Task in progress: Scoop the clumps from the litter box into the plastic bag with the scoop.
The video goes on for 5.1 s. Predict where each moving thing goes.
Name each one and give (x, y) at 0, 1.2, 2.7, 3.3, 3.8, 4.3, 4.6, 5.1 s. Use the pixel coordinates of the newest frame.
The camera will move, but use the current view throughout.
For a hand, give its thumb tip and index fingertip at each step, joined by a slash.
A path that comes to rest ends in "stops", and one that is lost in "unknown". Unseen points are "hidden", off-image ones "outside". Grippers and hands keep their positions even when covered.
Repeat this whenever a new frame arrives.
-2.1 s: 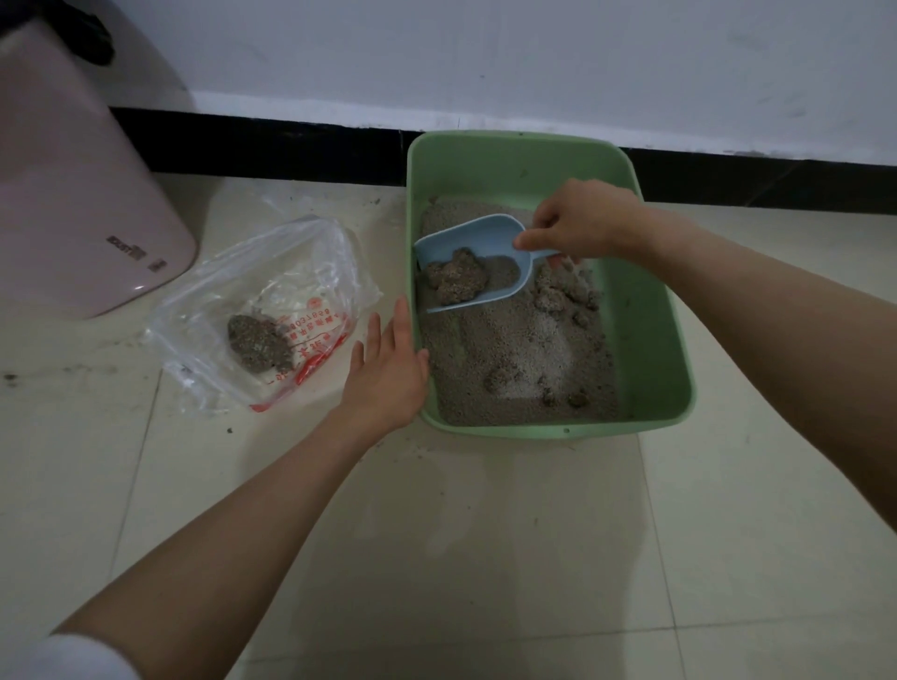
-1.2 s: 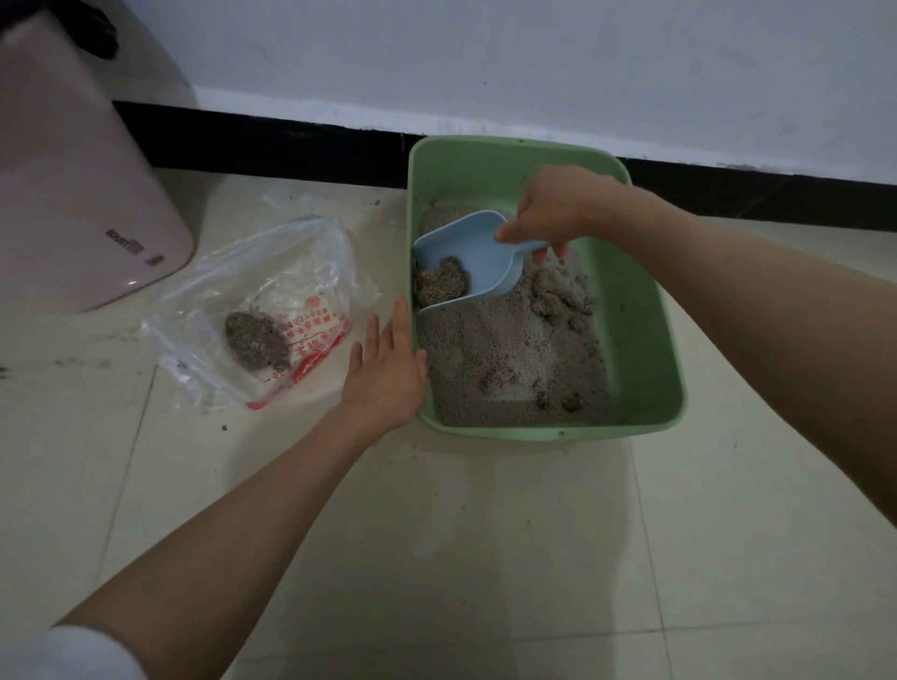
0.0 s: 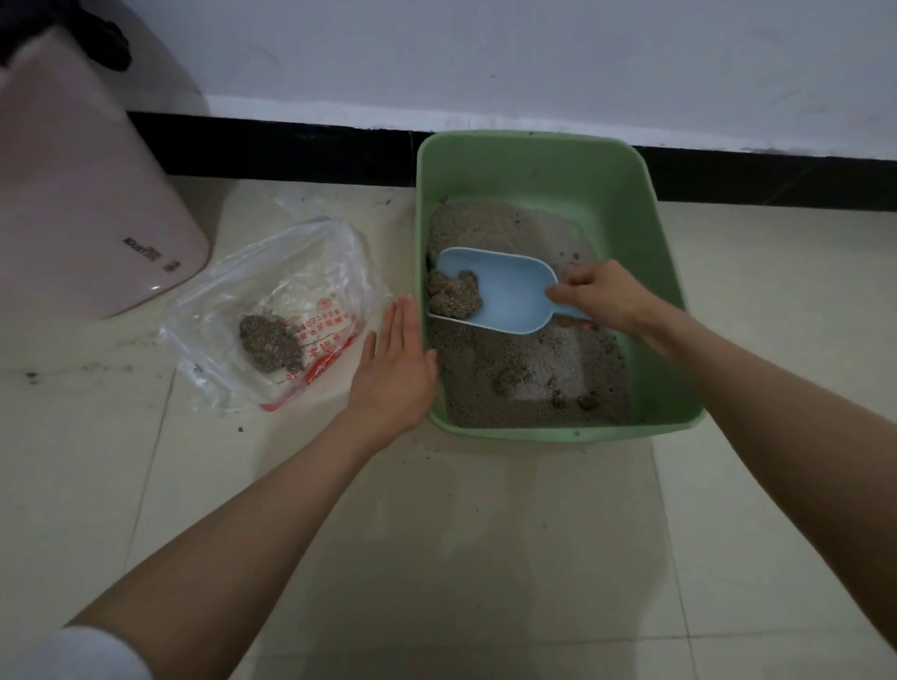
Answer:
light blue plastic litter scoop: (510, 292) (337, 320) (487, 258) (499, 273) (482, 227) (478, 229) (492, 238) (515, 259)
large gray litter clump: (454, 293) (328, 314) stops
left hand: (428, 346)/(404, 294) (259, 414)/(246, 362) (426, 332)/(411, 279) stops
right hand: (550, 290)/(557, 313) (356, 320)/(367, 338) (521, 245)/(537, 254) (536, 271)/(543, 297) (513, 194)/(526, 214) (515, 194)/(514, 206) (530, 203)/(541, 230) (558, 255)/(564, 283)

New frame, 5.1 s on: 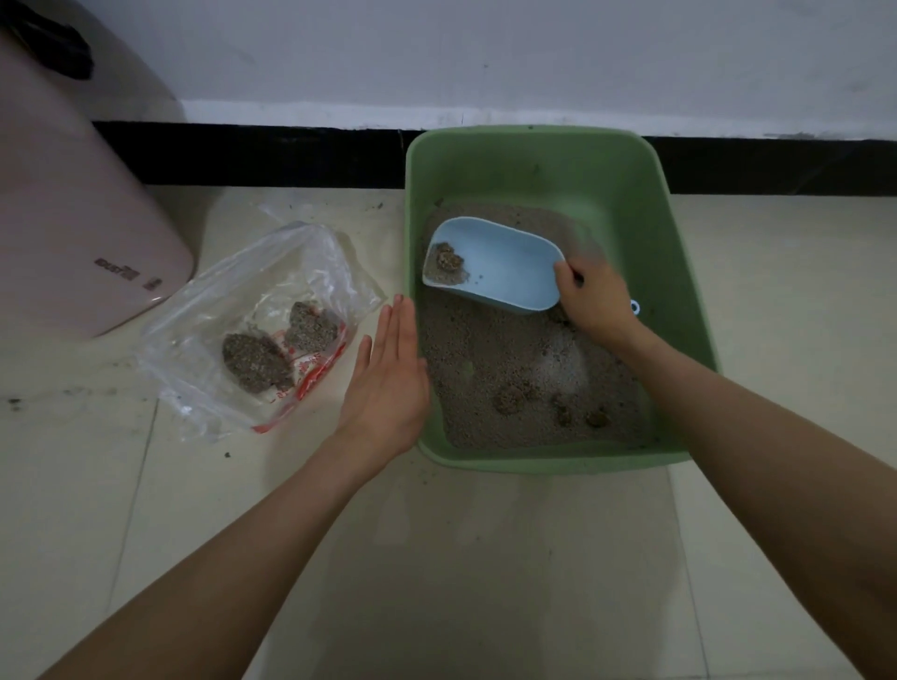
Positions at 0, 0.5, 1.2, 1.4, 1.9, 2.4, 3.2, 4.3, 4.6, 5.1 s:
light blue plastic litter scoop: (514, 266) (525, 274) (528, 289) (522, 302) (538, 258) (304, 318) (518, 254) (512, 380) (507, 376) (478, 331)
small gray litter clump: (447, 261) (498, 286) (509, 307) (498, 320) (512, 273) (289, 339) hidden hidden hidden hidden
round gray litter clump: (512, 398) (512, 398) (512, 398) (512, 398) (512, 398) (512, 398) (512, 398) (445, 383) (443, 377) (438, 350)
left hand: (414, 354)/(398, 294) (413, 355)/(398, 294) (415, 355)/(398, 293) (415, 355)/(400, 294) (423, 350)/(399, 293) (242, 434)/(224, 382) (385, 394)/(368, 328) (425, 401)/(406, 329) stops
right hand: (562, 261)/(568, 291) (578, 251)/(583, 282) (573, 268)/(584, 304) (572, 273)/(581, 306) (606, 244)/(614, 292) (344, 295)/(377, 337) (566, 299)/(581, 310) (555, 366)/(566, 379) (556, 359)/(566, 377) (525, 287)/(532, 306)

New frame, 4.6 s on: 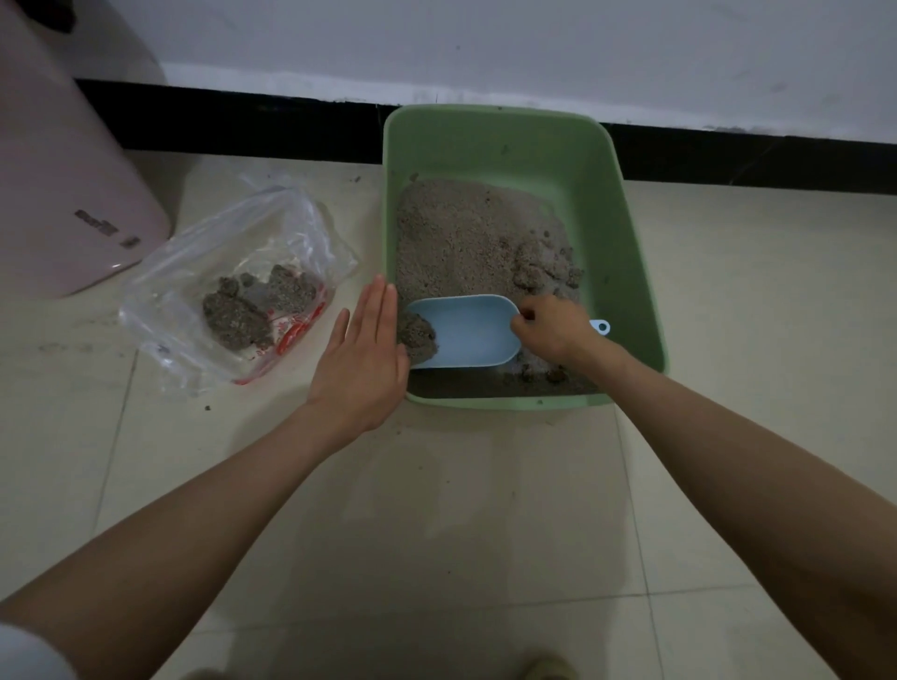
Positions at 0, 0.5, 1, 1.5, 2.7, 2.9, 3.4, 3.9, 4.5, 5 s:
light blue plastic litter scoop: (475, 331) (448, 283) (442, 279) (441, 275) (482, 276) (492, 262) (460, 212) (300, 263) (398, 203) (610, 328)
round gray litter clump: (416, 335) (412, 305) (410, 303) (408, 302) (420, 264) (432, 244) (466, 243) (313, 285) hidden hidden
left hand: (401, 344)/(384, 284) (400, 343)/(385, 283) (399, 344)/(384, 284) (399, 344)/(384, 284) (402, 341)/(386, 280) (407, 341)/(388, 280) (409, 353)/(390, 288) (224, 362)/(200, 311) (297, 338)/(274, 284) (400, 332)/(371, 280)
right hand: (519, 317)/(527, 330) (491, 245)/(496, 259) (474, 233)/(479, 245) (469, 225)/(473, 236) (525, 284)/(530, 305) (535, 277)/(544, 298) (517, 222)/(540, 245) (337, 249)/(352, 266) (443, 219)/(454, 257) (643, 300)/(666, 302)

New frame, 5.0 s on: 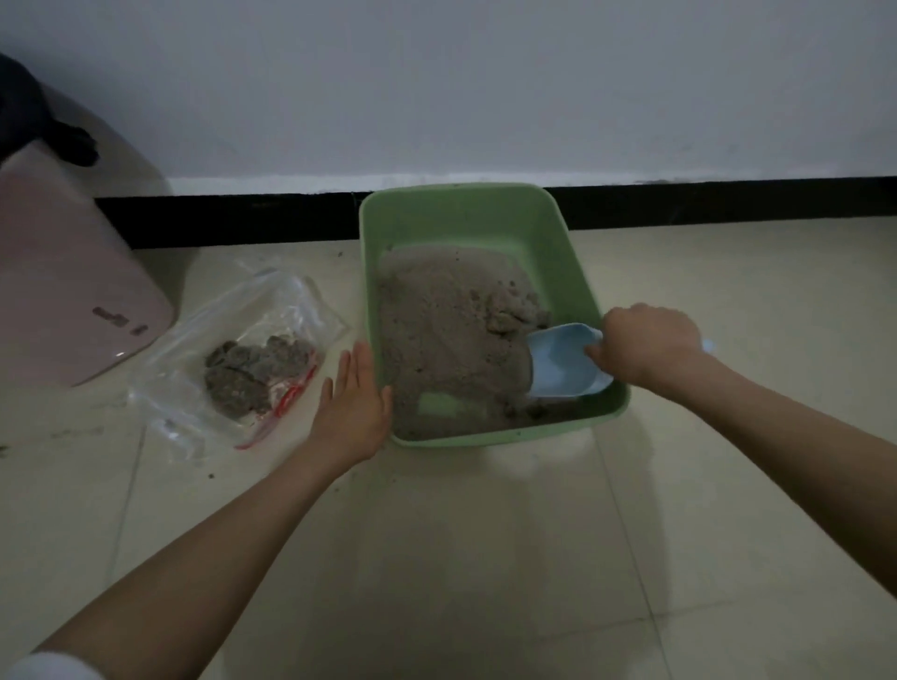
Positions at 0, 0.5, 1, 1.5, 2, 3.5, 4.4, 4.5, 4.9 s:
light blue plastic litter scoop: (570, 360) (564, 380) (522, 388) (456, 377) (448, 379) (408, 275) (421, 269) (425, 279) (422, 277)
small dark litter clump: (526, 408) (517, 406) (464, 405) (409, 408) (401, 410) (392, 314) stops
left hand: (386, 384)/(357, 341) (383, 386)/(357, 341) (384, 387)/(356, 342) (382, 386)/(357, 341) (385, 387)/(359, 341) (384, 360)/(363, 310) (372, 338)/(355, 294) stops
right hand: (593, 333)/(614, 333) (574, 354)/(599, 338) (557, 369)/(577, 389) (485, 340)/(502, 352) (480, 341)/(498, 356) (438, 238)/(445, 248) (449, 230)/(466, 242) (456, 245)/(471, 258) (454, 241)/(468, 258)

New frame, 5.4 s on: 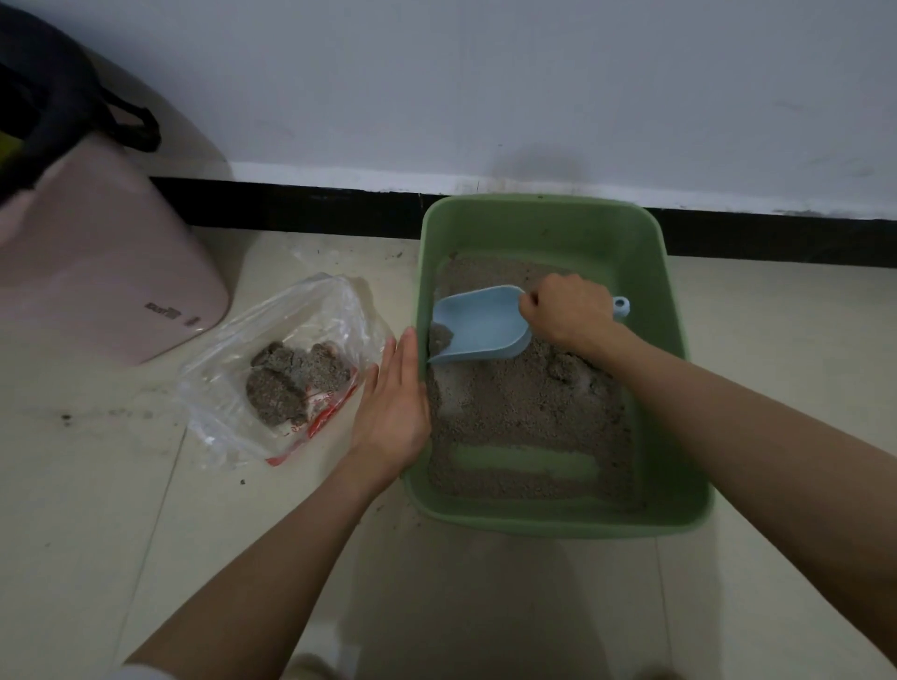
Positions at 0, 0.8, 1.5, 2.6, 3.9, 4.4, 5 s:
light blue plastic litter scoop: (489, 322) (501, 332) (371, 319) (606, 355) (580, 369) (549, 316) (538, 309)
small dark litter clump: (439, 338) (441, 330) (390, 340) hidden hidden hidden hidden
lumpy brown-gray litter clump: (568, 369) hidden hidden hidden (541, 322) (516, 288) (553, 324)
left hand: (415, 375)/(403, 321) (421, 374)/(405, 323) (417, 429)/(396, 374) (416, 395)/(399, 345) stops
right hand: (530, 287)/(545, 316) (547, 325)/(552, 349) (403, 290)/(434, 318) (636, 379)/(648, 405) (602, 391)/(604, 396) (571, 335)/(576, 340) (579, 335)/(577, 345)

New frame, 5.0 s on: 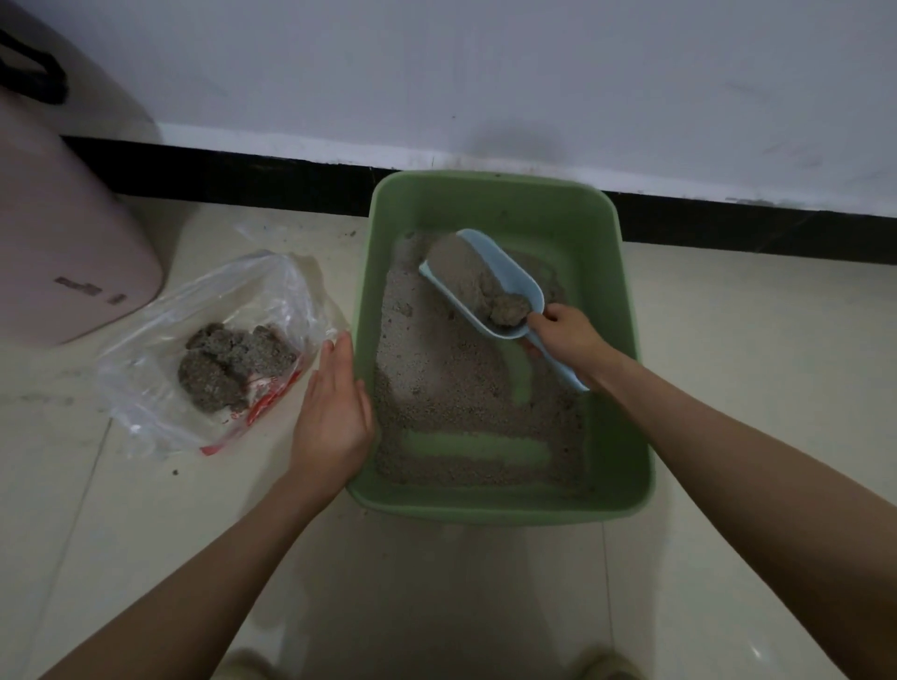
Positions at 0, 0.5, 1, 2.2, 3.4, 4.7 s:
light blue plastic litter scoop: (491, 292) (464, 298) (432, 304) (412, 298) (452, 326) (451, 309)
lumpy brown-gray litter clump: (507, 308) (485, 302) (437, 316) (393, 321) (409, 331) (469, 318)
right hand: (532, 319)/(529, 330) (510, 289)/(520, 309) (476, 292)/(487, 310) (445, 276)/(461, 290) (498, 325)/(506, 339) (498, 291)/(506, 305)

